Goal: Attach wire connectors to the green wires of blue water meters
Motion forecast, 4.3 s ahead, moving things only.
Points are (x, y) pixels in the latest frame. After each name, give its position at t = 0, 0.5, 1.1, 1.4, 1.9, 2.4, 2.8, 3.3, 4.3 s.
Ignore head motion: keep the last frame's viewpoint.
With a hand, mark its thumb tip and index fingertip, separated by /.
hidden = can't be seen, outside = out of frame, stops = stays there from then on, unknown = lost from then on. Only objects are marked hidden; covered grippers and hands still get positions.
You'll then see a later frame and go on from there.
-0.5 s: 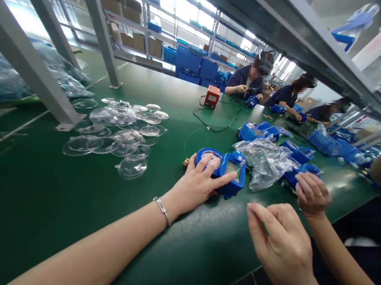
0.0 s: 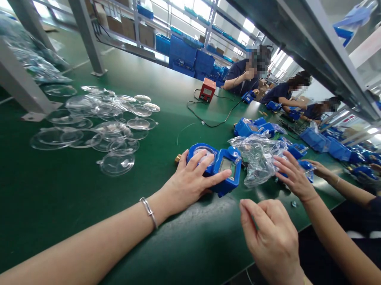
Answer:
small light-blue wire connector: hidden hidden (242, 214) (236, 209) (235, 212) (234, 212) (235, 213) (233, 213) (225, 220)
thin green wire: (238, 199) (222, 197) (222, 209) (222, 200) (226, 207) (224, 206) (225, 206) (224, 206) (223, 199)
left hand: (210, 187)/(227, 173) (216, 201)/(216, 202) (196, 244)/(187, 255) (218, 206)/(211, 219) (221, 213)/(219, 219) (218, 213)/(216, 219) (219, 214)/(217, 221) (219, 215)/(216, 222) (222, 221)/(237, 212)
right hand: (244, 209)/(242, 204) (230, 204)/(225, 194) (236, 213)/(235, 212) (242, 207)/(236, 195) (244, 210)/(238, 205) (243, 211)/(237, 206) (244, 211)/(238, 207) (239, 216)/(236, 206) (228, 230)/(236, 204)

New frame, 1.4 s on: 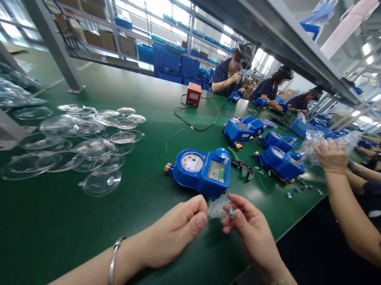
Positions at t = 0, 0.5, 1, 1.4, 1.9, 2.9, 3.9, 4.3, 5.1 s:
small light-blue wire connector: (231, 212) (230, 215) (229, 215) (229, 215) (228, 216) (221, 223) stops
thin green wire: (213, 206) (218, 213) (217, 211) (218, 212) (217, 212) (216, 204) (215, 205) (214, 205) (216, 208)
left hand: (207, 214)/(203, 229) (214, 219)/(213, 226) (212, 220)/(211, 227) (212, 221)/(211, 228) (213, 222)/(211, 229) (216, 227)/(231, 216) (219, 220)/(222, 223) (217, 219)/(220, 222) (210, 214)/(206, 212)
right hand: (234, 210)/(228, 199) (236, 213)/(230, 209) (235, 214)/(229, 210) (236, 214)/(230, 211) (232, 220)/(229, 210) (221, 236)/(230, 207) (218, 240)/(227, 221) (223, 232)/(217, 219) (224, 229)/(217, 233)

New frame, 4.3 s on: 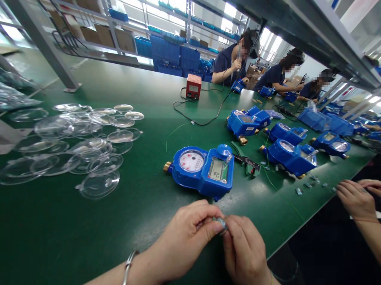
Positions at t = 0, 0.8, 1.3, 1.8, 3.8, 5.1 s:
small light-blue wire connector: (221, 225) (223, 227) (211, 247) hidden (211, 210) (212, 209)
thin green wire: (217, 207) (218, 211) (211, 216) (212, 214) (214, 199) (214, 203)
left hand: (220, 223)/(223, 227) (211, 220)/(208, 216) (209, 239)/(207, 255) (214, 234)/(212, 250) unknown
right hand: (226, 236)/(220, 224) (227, 233)/(220, 238) (213, 239)/(215, 265) (216, 235)/(215, 264) (215, 218)/(210, 216) (216, 213)/(213, 220)

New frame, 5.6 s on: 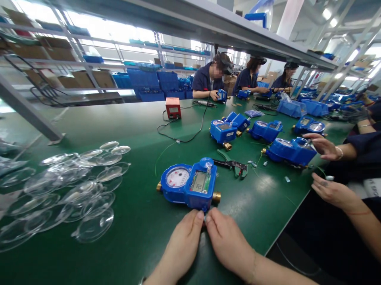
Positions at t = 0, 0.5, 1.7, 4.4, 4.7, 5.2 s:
blue water meter: (189, 183) (189, 183) outside hidden hidden hidden
blue water meter: (223, 132) (223, 132) (223, 132) (205, 139) (174, 179) (178, 205)
left hand: (203, 213)/(206, 224) (202, 214)/(203, 228) outside (147, 222)/(139, 197) (176, 201)/(143, 172) (155, 236)/(159, 210)
right hand: (208, 219)/(209, 229) (214, 207)/(218, 218) (196, 261)/(177, 251) (219, 128)/(214, 131) (199, 155)/(188, 161) (197, 187)/(198, 189)

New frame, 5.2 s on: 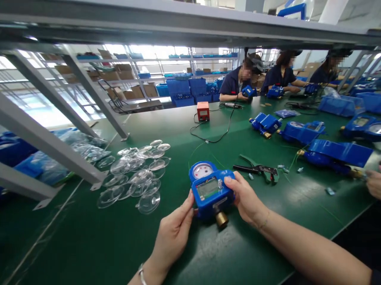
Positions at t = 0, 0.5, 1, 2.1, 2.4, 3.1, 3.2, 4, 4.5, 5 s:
blue water meter: (211, 190) (209, 184) (209, 184) (207, 185) (207, 185) (215, 184) (215, 183) (217, 183) (215, 184) (214, 176)
small light-blue wire connector: hidden hidden hidden (242, 208) (230, 214) hidden hidden hidden hidden hidden
thin green wire: hidden hidden hidden (204, 251) (227, 237) (244, 204) (243, 204) (238, 204) stops
left hand: (192, 212)/(194, 193) (213, 214)/(203, 189) (209, 216)/(196, 185) (224, 248)/(230, 240) (216, 240)/(215, 217) (212, 201)/(210, 183) (211, 201)/(209, 183) (212, 201)/(210, 184) (211, 204)/(208, 190) (235, 207)/(240, 213)
right hand: (227, 178)/(227, 180) (235, 176)/(225, 175) (248, 175)/(246, 179) (260, 219)/(250, 214) (243, 234)/(240, 237) (249, 205)/(249, 205) (250, 206)/(249, 206) (247, 209)/(248, 211) (247, 209)/(250, 217) (244, 207)/(239, 201)

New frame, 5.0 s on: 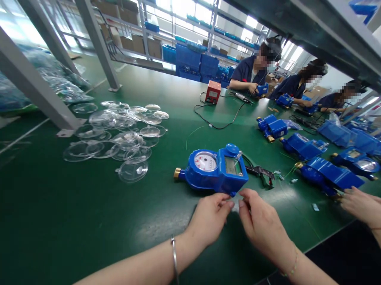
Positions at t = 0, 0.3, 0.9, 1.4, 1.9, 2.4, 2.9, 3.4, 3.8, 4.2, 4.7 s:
small light-blue wire connector: hidden (254, 207) (261, 207) (254, 215) (252, 214) (251, 213) (252, 213) (250, 214) (248, 214) stops
thin green wire: (235, 198) (231, 196) (243, 193) (232, 191) stops
left hand: (231, 201)/(232, 209) (219, 222)/(215, 235) (236, 205)/(230, 216) (236, 213)/(234, 221) (236, 214)/(234, 222) (234, 215)/(233, 224) (233, 215)/(233, 223) (235, 215)/(233, 224) (230, 215)/(231, 224) (233, 215)/(232, 226) (237, 210)/(237, 209)
right hand: (243, 204)/(237, 197) (254, 211)/(250, 205) (265, 206)/(260, 196) (255, 210)/(253, 211) (253, 210)/(251, 209) (254, 210)/(250, 209) (254, 210)/(251, 210) (253, 212)/(250, 211) (250, 211)/(246, 210) (249, 212)/(246, 211) (248, 210)/(241, 208)

